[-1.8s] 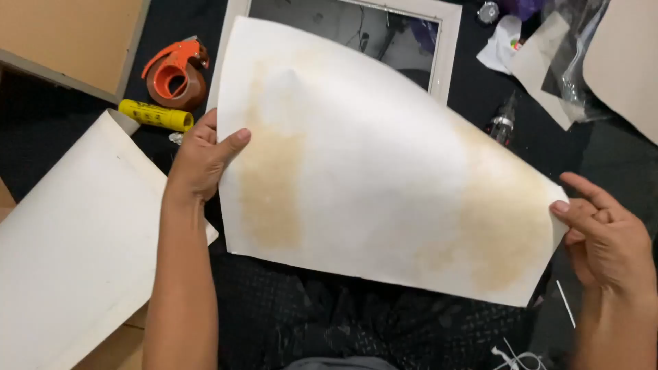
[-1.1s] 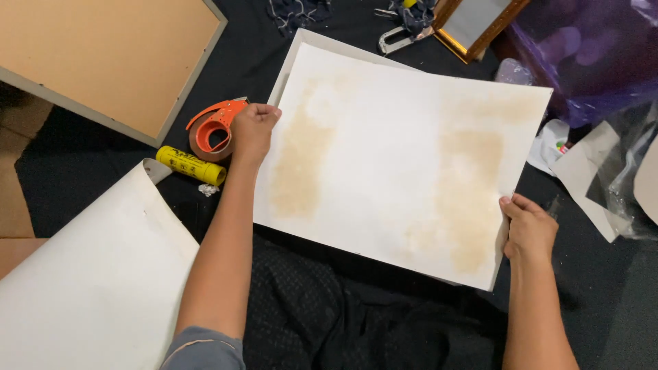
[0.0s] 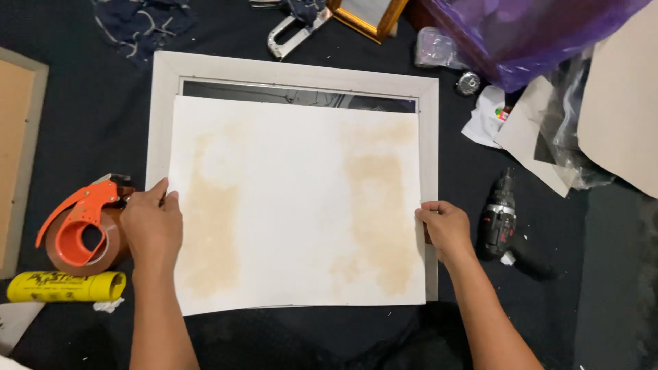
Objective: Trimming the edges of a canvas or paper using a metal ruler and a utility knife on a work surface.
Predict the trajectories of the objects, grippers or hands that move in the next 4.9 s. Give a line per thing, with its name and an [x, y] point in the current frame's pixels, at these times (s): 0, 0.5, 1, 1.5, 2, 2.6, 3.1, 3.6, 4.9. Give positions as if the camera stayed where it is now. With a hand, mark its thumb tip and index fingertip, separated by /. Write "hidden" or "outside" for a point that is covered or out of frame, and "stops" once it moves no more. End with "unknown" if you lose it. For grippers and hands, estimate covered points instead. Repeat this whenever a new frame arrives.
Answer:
large photo print with stained white back: [298, 206] [300, 208] [299, 211] [320, 191] [317, 189] [320, 181] stops
left hand: [168, 193]/[162, 179] [167, 192]/[163, 184] [160, 197]/[165, 190] [184, 183]/[169, 170] [197, 217]/[122, 174] [203, 225]/[141, 179] [198, 225]/[142, 181] [205, 197]/[176, 186] [195, 190]/[190, 194]
right hand: [417, 215]/[422, 210] [418, 211]/[424, 215] [411, 212]/[420, 215] [439, 190]/[439, 194] [442, 187]/[446, 187] [443, 192]/[450, 188] [436, 193]/[442, 191] stops

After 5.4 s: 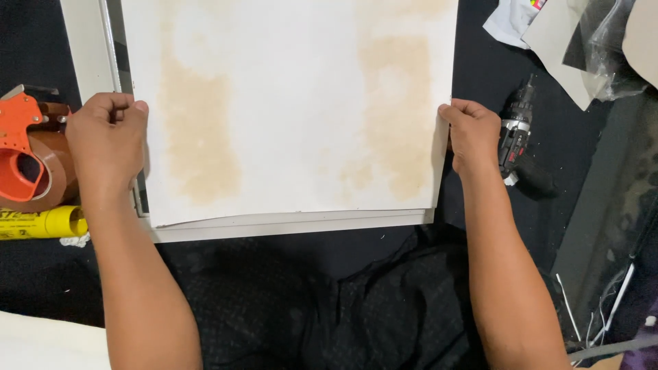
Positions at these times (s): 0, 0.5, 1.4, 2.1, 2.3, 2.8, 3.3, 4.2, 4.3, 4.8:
large photo print with stained white back: [293, 92] [315, 92] [339, 94] [335, 96] [333, 95] [334, 97] [301, 96] [298, 93] [298, 95] [282, 97]
left hand: [138, 105]/[137, 104] [198, 108]/[181, 94] [278, 137]/[263, 95] [278, 138]/[263, 95] [278, 137]/[264, 96] [272, 138]/[254, 92] [131, 122]/[133, 121] [161, 109]/[129, 106] [156, 107]/[128, 109] [113, 117]/[110, 115]
right hand: [443, 106]/[444, 105] [443, 108]/[446, 105] [442, 107]/[445, 105] [441, 108]/[446, 106] [440, 109]/[445, 108] [440, 108]/[447, 106] [441, 108]/[444, 107] [442, 108]/[440, 106] [442, 108]/[440, 107] [431, 116]/[438, 102]

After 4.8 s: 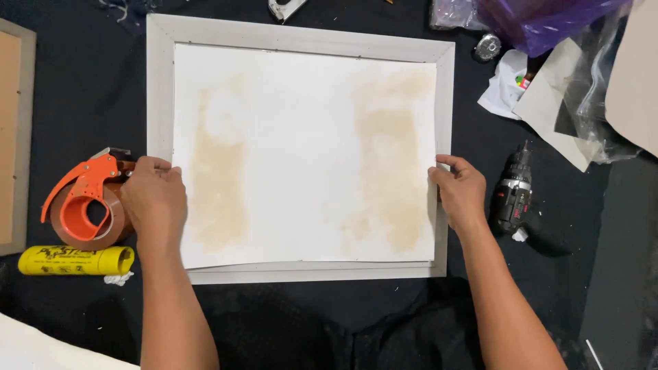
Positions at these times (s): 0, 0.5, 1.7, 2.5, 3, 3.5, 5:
large photo print with stained white back: [305, 157] [303, 170] [325, 201] [450, 247] [513, 310] [619, 315] [536, 215]
left hand: [171, 172]/[168, 169] [167, 181]/[166, 178] [222, 202]/[216, 227] unknown
right hand: [435, 174]/[440, 162] [432, 180]/[435, 171] [576, 194]/[574, 184] outside/[602, 342] outside outside outside

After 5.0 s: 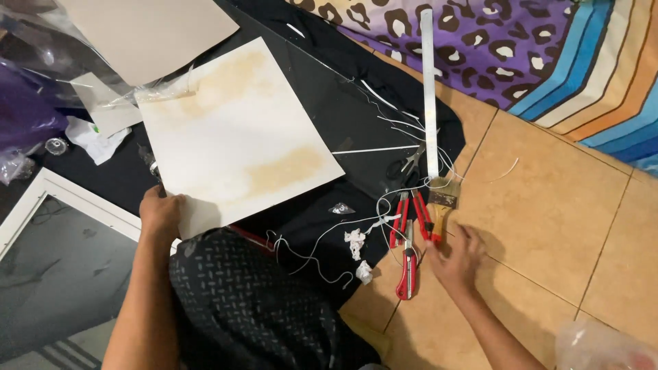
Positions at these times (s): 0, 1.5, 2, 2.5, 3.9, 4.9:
large photo print with stained white back: [236, 139] [239, 127] [234, 127] [234, 127] [247, 123] [274, 115]
black cordless drill: [152, 164] [152, 164] [152, 164] [152, 164] [160, 152] [127, 96]
left hand: [168, 188]/[160, 191] [300, 176]/[303, 154] [352, 162]/[350, 162] [330, 163]/[328, 160] [165, 152]/[156, 162] [215, 162]/[216, 168]
right hand: [427, 245]/[449, 222] [424, 228]/[437, 210] [391, 231]/[397, 222] [433, 170]/[438, 174] [334, 136]/[340, 129] [366, 125]/[368, 120]

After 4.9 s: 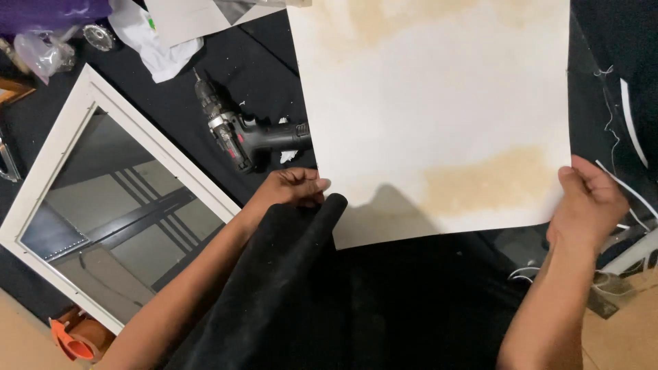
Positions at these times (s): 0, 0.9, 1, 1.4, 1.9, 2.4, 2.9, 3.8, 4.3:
large photo print with stained white back: [432, 103] [435, 103] [437, 110] [454, 127] [448, 131] [429, 116] [382, 95] [363, 74] [360, 70]
black cordless drill: [245, 139] [245, 139] [245, 139] [245, 139] [245, 139] [234, 133] [188, 120] [188, 133] [188, 133]
left hand: [326, 183]/[325, 187] [313, 87]/[317, 98] [307, 67]/[311, 76] [304, 32]/[296, 15] [300, 44]/[293, 9] [316, 157]/[297, 129] [270, 130]/[254, 105] [476, 149]/[488, 90] [480, 148]/[492, 93]
right hand: [565, 167]/[574, 159] [565, 178]/[573, 168] [572, 182]/[577, 171] [585, 194]/[597, 182] [580, 198]/[594, 184] [569, 186]/[579, 176] [527, 172]/[529, 162] [490, 182]/[488, 168] [596, 296]/[601, 295]

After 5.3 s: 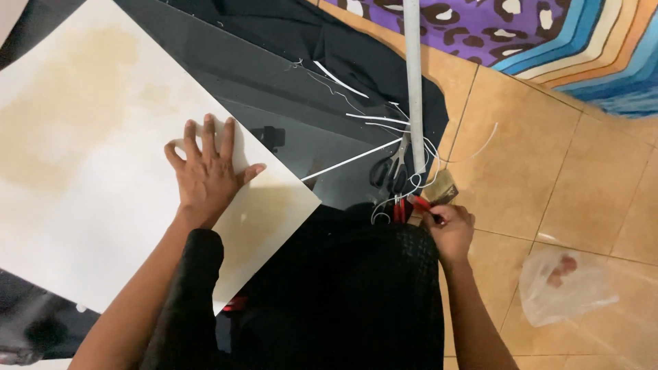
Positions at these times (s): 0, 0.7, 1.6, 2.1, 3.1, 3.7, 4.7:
metal ruler: [414, 72] [417, 42] [383, 74] [192, 108] [191, 116] stops
red utility knife: [426, 209] [424, 211] [424, 211] [424, 211] [424, 211] [453, 213] [361, 179]
black-handled scissors: [394, 166] [394, 166] [409, 144] [393, 161] [413, 150] [406, 158] [406, 158]
left hand: [259, 165]/[230, 122] [295, 225]/[268, 169] [258, 201]/[212, 150] [223, 179]/[174, 135] [226, 176]/[181, 133] [224, 175]/[176, 133] [221, 175]/[178, 133]
right hand: [419, 214]/[429, 211] [420, 137]/[431, 131] [394, 152]/[419, 144] [254, 173]/[263, 154] [419, 166]/[424, 156] [457, 199]/[456, 198] [369, 193]/[370, 210]

